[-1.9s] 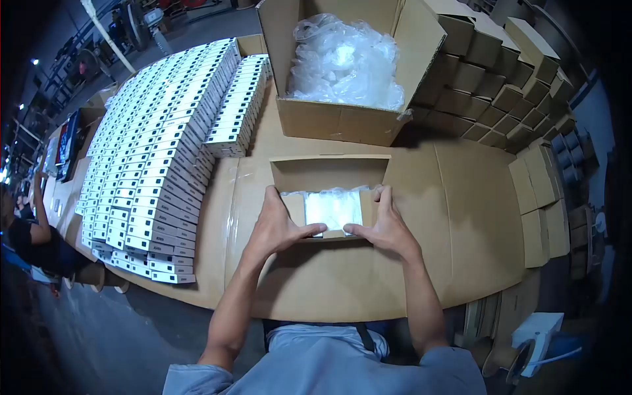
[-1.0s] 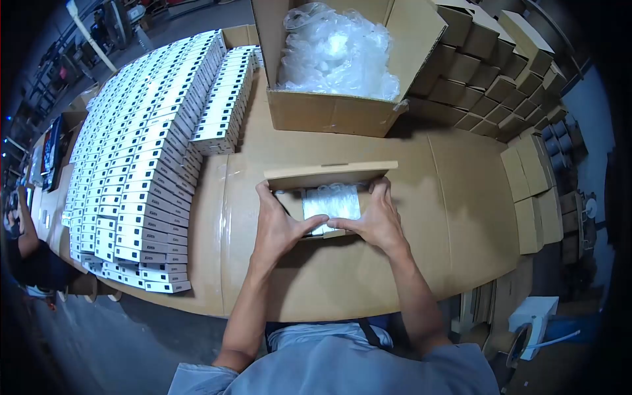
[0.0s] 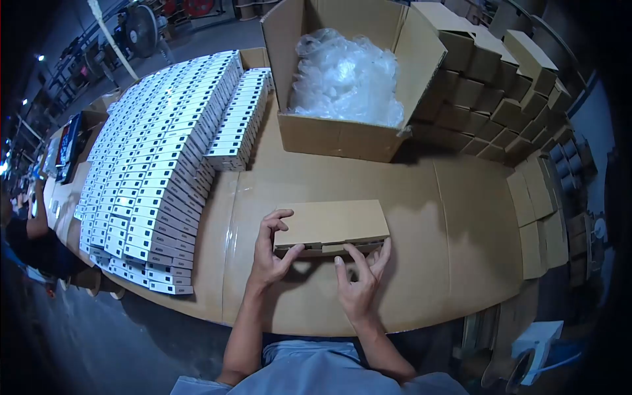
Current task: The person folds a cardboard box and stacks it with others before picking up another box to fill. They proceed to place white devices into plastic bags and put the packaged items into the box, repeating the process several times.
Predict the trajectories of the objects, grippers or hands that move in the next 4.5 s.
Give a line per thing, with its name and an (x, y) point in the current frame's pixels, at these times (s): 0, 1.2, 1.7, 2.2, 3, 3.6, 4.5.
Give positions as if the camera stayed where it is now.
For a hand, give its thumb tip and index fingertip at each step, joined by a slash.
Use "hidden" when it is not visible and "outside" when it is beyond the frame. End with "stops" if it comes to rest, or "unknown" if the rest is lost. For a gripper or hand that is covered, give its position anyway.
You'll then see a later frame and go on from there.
brown cardboard box with lid: (331, 227) (334, 228) (334, 227) (321, 229) (548, 261) (550, 246) (548, 246)
left hand: (303, 246)/(285, 228) (324, 265)/(300, 246) (328, 252)/(306, 242) (317, 252)/(295, 201) (541, 252)/(548, 226) (539, 247)/(562, 246) (540, 249)/(560, 244)
right hand: (338, 261)/(346, 247) (345, 260)/(371, 233) (337, 253)/(345, 217) (347, 261)/(353, 223) (547, 283)/(561, 288) (549, 263)/(557, 270) (569, 260)/(564, 257)

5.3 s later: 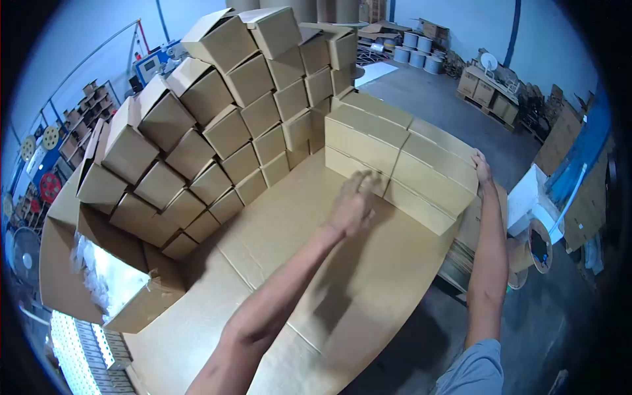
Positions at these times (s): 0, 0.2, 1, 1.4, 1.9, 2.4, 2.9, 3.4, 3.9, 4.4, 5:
brown cardboard box with lid: (220, 40) (220, 40) (220, 40) (220, 40) (220, 40) (220, 40) (226, 40) outside (146, 330) (198, 390) (189, 386)
left hand: (371, 209)/(377, 177) (360, 182)/(356, 166) (356, 108)/(338, 108) (364, 113)/(351, 109) (362, 112)/(352, 107) (348, 70)/(343, 45) (225, 19)/(205, 29) outside (72, 328)/(82, 329) (159, 388)/(156, 377) outside
right hand: (473, 153)/(472, 147) (474, 153)/(473, 148) (477, 156)/(475, 150) (474, 164)/(475, 154) (476, 163)/(478, 154) (472, 119)/(485, 100) (263, 38)/(263, 13) (270, 42)/(267, 17) (183, 366)/(182, 275) outside/(181, 370) (210, 371)/(206, 351)

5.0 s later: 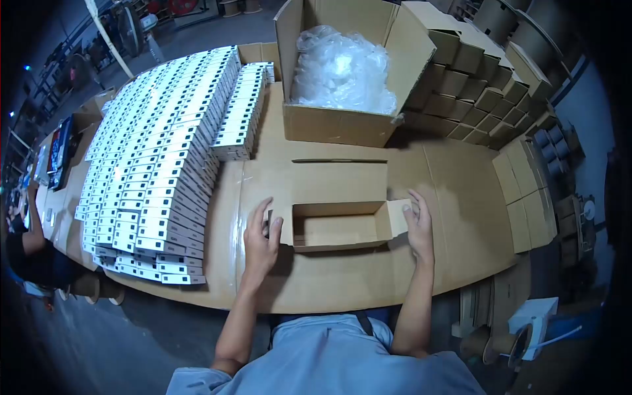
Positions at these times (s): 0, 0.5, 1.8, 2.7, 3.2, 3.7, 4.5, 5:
brown cardboard box with lid: (340, 217) (338, 217) (350, 145) stops
small white product box: hidden hidden (225, 150) (377, 205) (398, 202) (357, 201) (363, 231) (364, 228)
clear plastic bag: hidden hidden hidden hidden (338, 44) (341, 215) (337, 229) (340, 229)
left hand: (277, 220)/(270, 201) (338, 256)/(343, 248) (240, 168)/(230, 145) (332, 131)/(331, 125) (341, 43)/(336, 41) (331, 200)/(331, 196) (333, 225)/(324, 202) (334, 222)/(326, 212)
right hand: (403, 212)/(406, 196) (377, 214)/(383, 208) (345, 178)/(345, 169) (377, 214)/(374, 204) (400, 213)/(396, 201) (364, 217)/(350, 198) (353, 245)/(357, 241) (353, 244)/(360, 240)

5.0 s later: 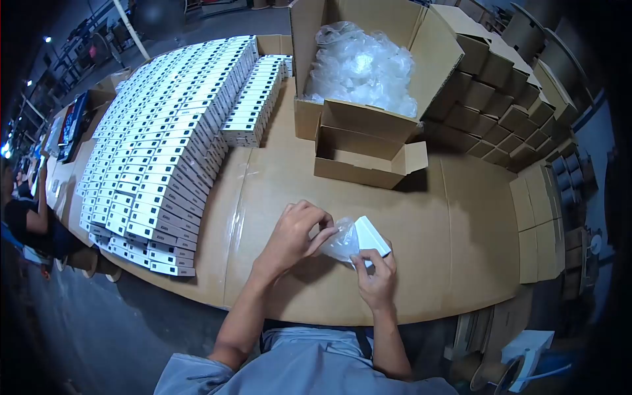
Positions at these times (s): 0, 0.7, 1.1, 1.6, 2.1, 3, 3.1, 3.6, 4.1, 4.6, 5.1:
small white product box: (366, 242) (360, 248) (366, 244) (389, 232) (365, 226) (343, 230) (340, 233) (331, 232) (333, 241) (341, 240) (337, 244)
clear plastic bag: (339, 241) (331, 254) (334, 239) (331, 244) (334, 257) (335, 257) (333, 258) (328, 248) (333, 241) (337, 236) (337, 242)
left hand: (333, 233)/(326, 221) (331, 242)/(344, 236) (309, 211)/(296, 182) (335, 260)/(321, 229) (337, 267)/(330, 241) (309, 235)/(325, 231) (307, 233)/(324, 232) (298, 227)/(316, 221) (304, 230)/(313, 209) (316, 237)/(321, 212) (321, 238)/(327, 238)
right hand: (352, 259)/(360, 255) (345, 259)/(351, 258) (355, 252)/(361, 251) (393, 242)/(388, 231) (377, 228)/(380, 199) (366, 214)/(369, 212) (362, 217)/(365, 216) (355, 239)/(354, 234) (364, 233)/(361, 230) (344, 250)/(354, 232) (348, 249)/(347, 243)

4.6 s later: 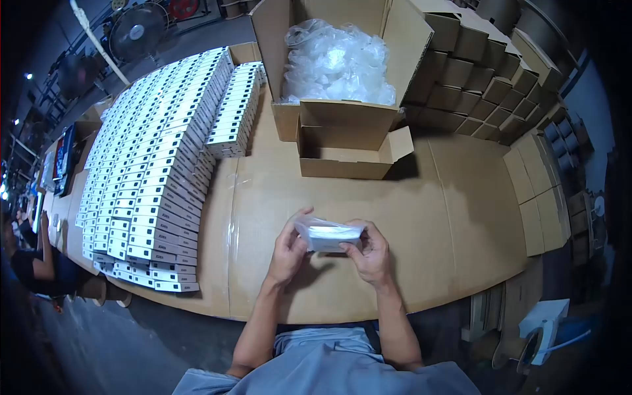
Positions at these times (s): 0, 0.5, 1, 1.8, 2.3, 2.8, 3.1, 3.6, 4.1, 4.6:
small white product box: (331, 237) (328, 242) (327, 237) (329, 244) (395, 137) (389, 144) stops
clear plastic bag: (327, 234) (328, 240) (327, 235) (329, 246) (396, 134) (389, 143) stops
small white product box: hidden hidden hidden hidden hidden hidden hidden hidden (222, 158) (304, 206)
left hand: (307, 237)/(310, 212) (313, 238)/(320, 237) (305, 226)/(315, 230) (322, 248)/(320, 235) (289, 225)/(289, 210) (329, 187)/(311, 152) (324, 191)/(314, 151) (233, 169)/(224, 141) (220, 172)/(216, 151) (297, 230)/(293, 222)
right hand: (338, 247)/(345, 228) (342, 245)/(340, 239) (338, 253)/(332, 242) (348, 250)/(347, 235) (398, 154)/(407, 143) (394, 150)/(399, 143) (391, 149)/(396, 144) (384, 157)/(394, 145) (331, 219)/(335, 181) (307, 217)/(300, 203)

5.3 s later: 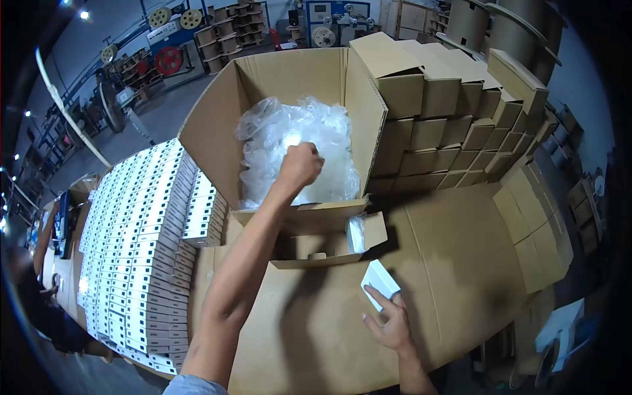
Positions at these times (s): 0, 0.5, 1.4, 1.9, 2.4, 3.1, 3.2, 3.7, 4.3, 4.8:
small white product box: (380, 285) (335, 267) (307, 334) (307, 335) (320, 336) (323, 329) (320, 330) (320, 335) (315, 346) (315, 336)
clear plastic bag: (314, 158) (285, 245) (290, 354) (287, 356) (298, 362) (294, 349) (295, 354) (288, 354) (280, 351) (278, 350)
left hand: (322, 159)/(310, 157) (272, 257)/(265, 266) (268, 338)/(274, 343) (287, 353)/(281, 343) (302, 365)/(294, 343) (294, 353)/(287, 341) (292, 349)/(286, 341) (280, 336)/(278, 331) (262, 331)/(270, 321) (260, 335)/(255, 325)
right hand: (363, 317)/(368, 288) (308, 289)/(319, 266) (293, 351)/(303, 343) (296, 352)/(304, 346) (307, 354)/(314, 349) (311, 349)/(316, 343) (308, 349)/(314, 343) (309, 352)/(317, 345) (298, 359)/(309, 355) (301, 348)/(308, 343)

